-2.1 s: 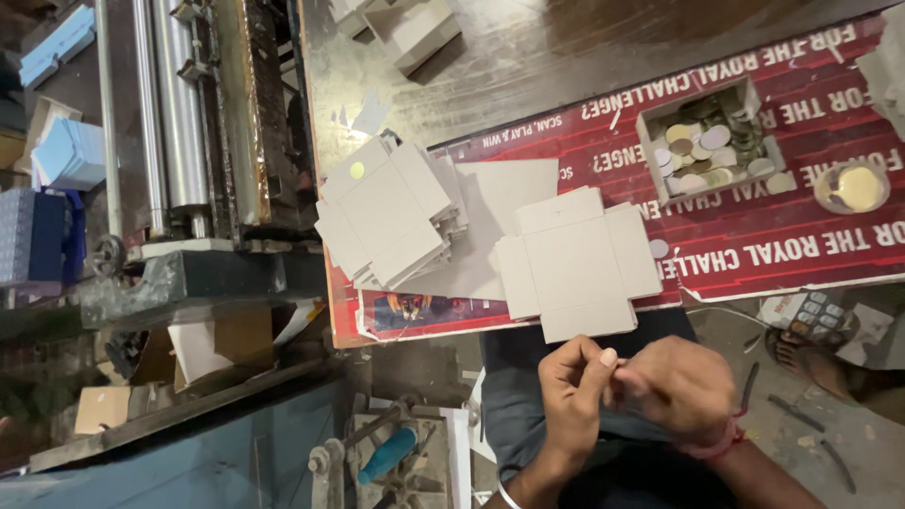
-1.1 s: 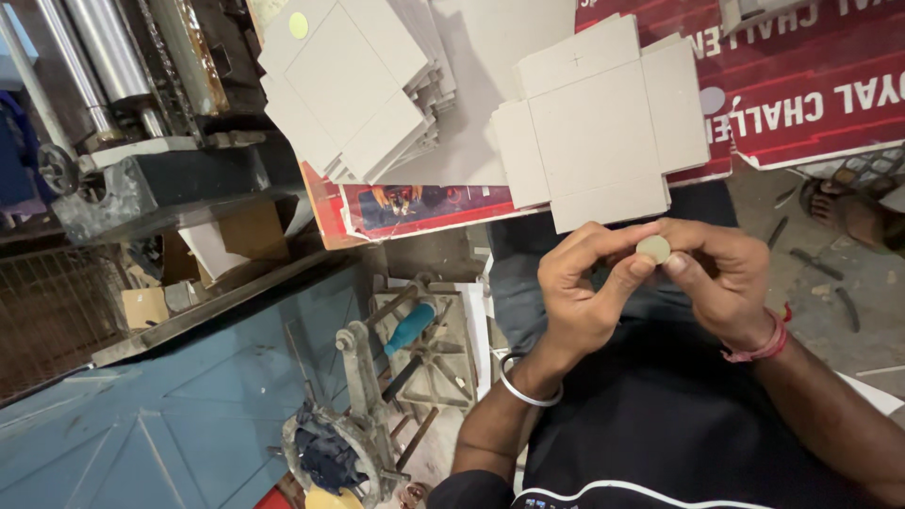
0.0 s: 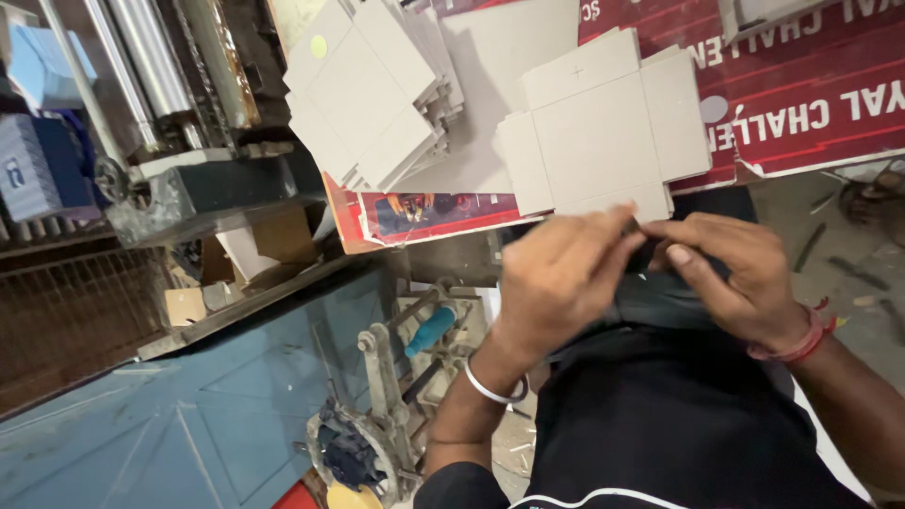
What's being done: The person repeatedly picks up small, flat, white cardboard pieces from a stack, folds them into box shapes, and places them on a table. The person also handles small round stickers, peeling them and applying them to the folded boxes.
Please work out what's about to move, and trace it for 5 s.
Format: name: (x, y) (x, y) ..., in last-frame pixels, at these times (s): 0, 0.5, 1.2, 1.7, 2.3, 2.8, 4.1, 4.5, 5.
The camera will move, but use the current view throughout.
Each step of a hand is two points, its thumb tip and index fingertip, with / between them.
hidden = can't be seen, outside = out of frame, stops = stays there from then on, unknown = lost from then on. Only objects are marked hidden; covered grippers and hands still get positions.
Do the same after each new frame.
small round gold sticker: (631, 226) (582, 64) (583, 63) (571, 59) hidden hidden hidden hidden hidden
left hand: (632, 233)/(625, 201) (578, 75)/(572, 54) (588, 84)/(572, 35) (621, 120)/(577, 58) (632, 130)/(583, 54) (628, 129)/(579, 64) (627, 251)/(625, 86) stops
right hand: (672, 247)/(655, 225) (656, 217)/(646, 183) (651, 217)/(640, 185) (654, 216)/(645, 185) (658, 212)/(646, 182) (659, 208)/(648, 176) (660, 209)/(666, 181) (665, 204)/(667, 183) (661, 212)/(671, 188)

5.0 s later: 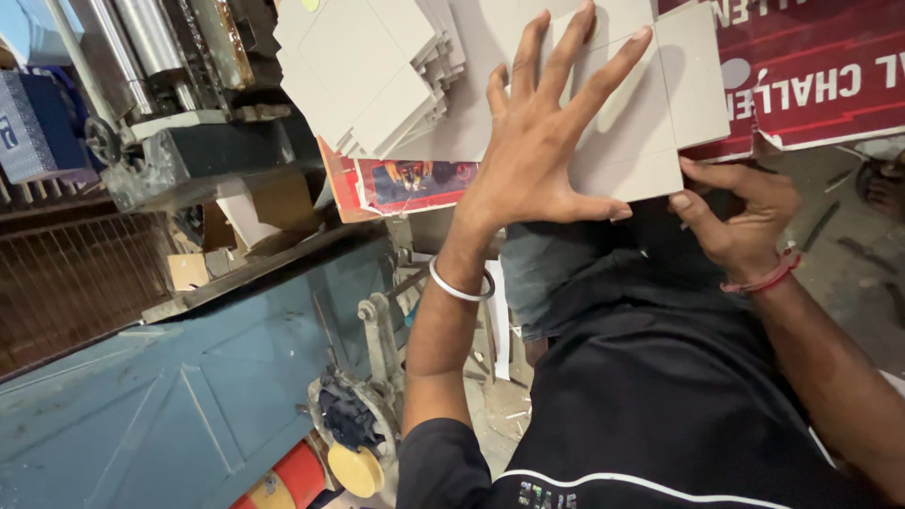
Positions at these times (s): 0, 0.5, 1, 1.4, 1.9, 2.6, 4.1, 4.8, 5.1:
flat white cardboard box blank: (619, 98) (620, 97) (613, 91) (389, 74) (355, 60) (351, 30) stops
left hand: (638, 228)/(636, 49) (641, 227)/(637, 53) (635, 220)/(616, 48) (451, 140)/(347, 9) (414, 108)/(384, 46) (552, 120)/(538, 112) (523, 89)/(496, 62) (526, 85)/(504, 59) (526, 86)/(505, 57)
right hand: (670, 185)/(682, 159) (669, 181)/(680, 157) (672, 178)/(677, 161) (678, 178)/(683, 159) (675, 168)/(683, 147) (703, 150)/(711, 131) (686, 159)/(702, 132) (665, 174)/(691, 138) (620, 222)/(640, 186)

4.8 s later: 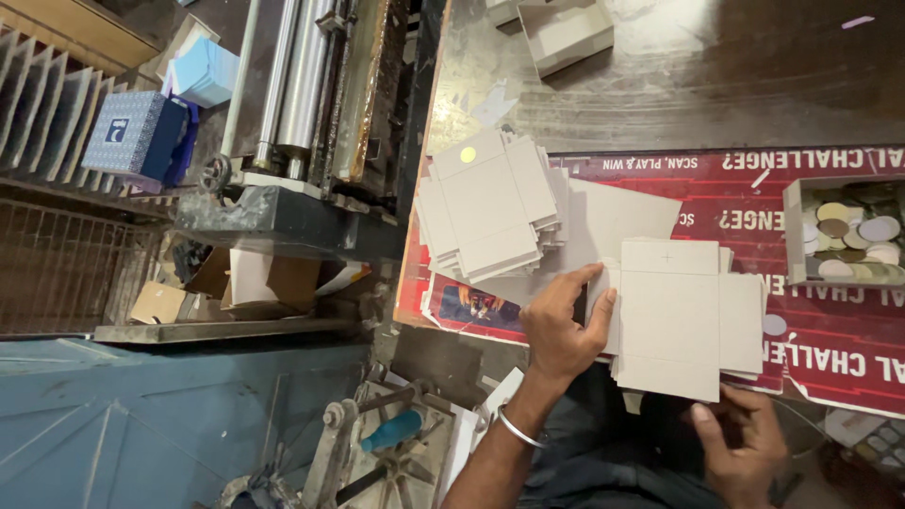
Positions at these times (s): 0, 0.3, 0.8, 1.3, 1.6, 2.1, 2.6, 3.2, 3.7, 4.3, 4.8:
right hand: (693, 395)/(717, 374) (644, 424)/(667, 397) (639, 479)/(599, 429) (629, 465)/(591, 434) (618, 457)/(591, 429) (619, 456)/(589, 426) (592, 472)/(569, 456) outside/(514, 501) outside outside (507, 491)/(506, 475)

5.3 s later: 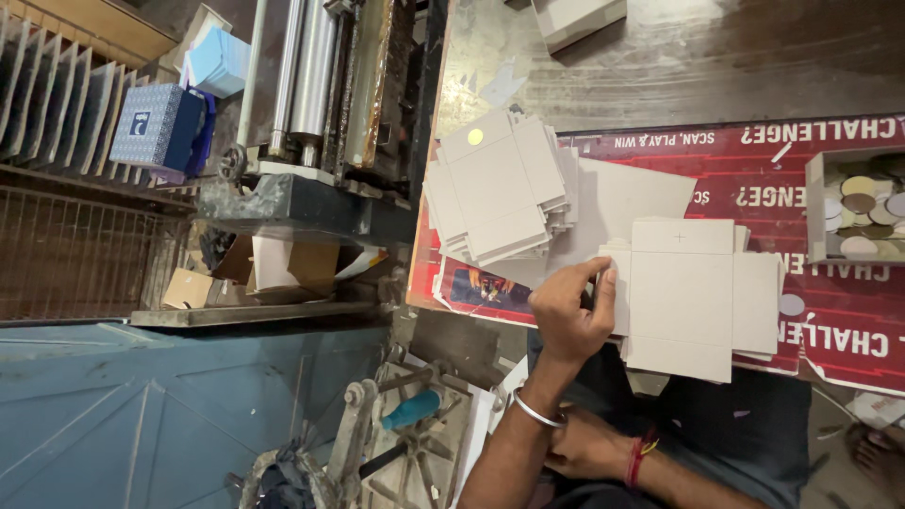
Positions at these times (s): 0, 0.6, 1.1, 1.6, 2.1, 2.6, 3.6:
right hand: (517, 463)/(521, 450) (521, 465)/(509, 449) (520, 466)/(507, 445) (519, 460)/(503, 440) (518, 465)/(505, 446) (612, 425)/(603, 408) outside

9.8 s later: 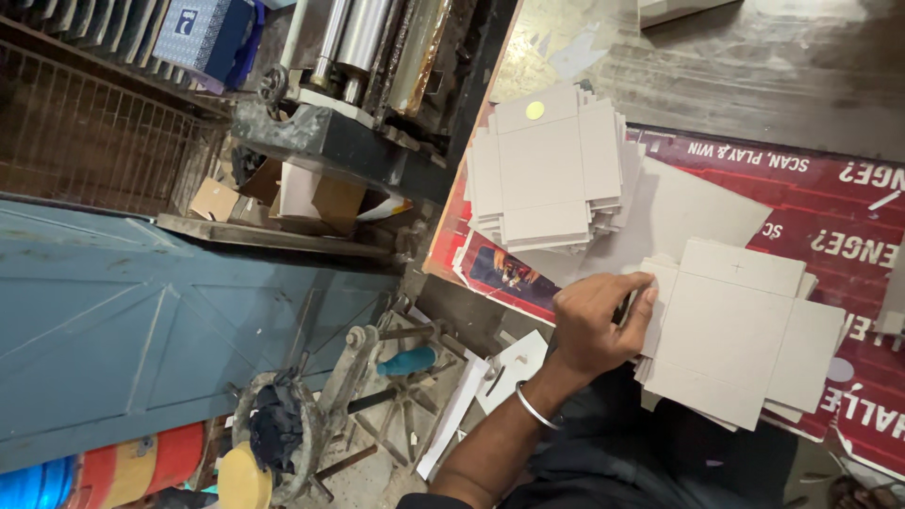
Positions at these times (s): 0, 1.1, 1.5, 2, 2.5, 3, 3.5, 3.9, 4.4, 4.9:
left hand: (650, 289)/(647, 279) (650, 290)/(640, 262) (663, 295)/(653, 250) (666, 295)/(648, 261) (667, 297)/(657, 256) (663, 300)/(654, 269) (656, 304)/(651, 267) (659, 307)/(653, 271) (647, 299)/(639, 258) (683, 415)/(685, 399)
right hand: (845, 403)/(863, 392) (705, 330)/(723, 308) (703, 328)/(730, 294) (707, 321)/(752, 286) (707, 317)/(748, 276) (725, 320)/(769, 290) (763, 353)/(797, 342) outside outside outside

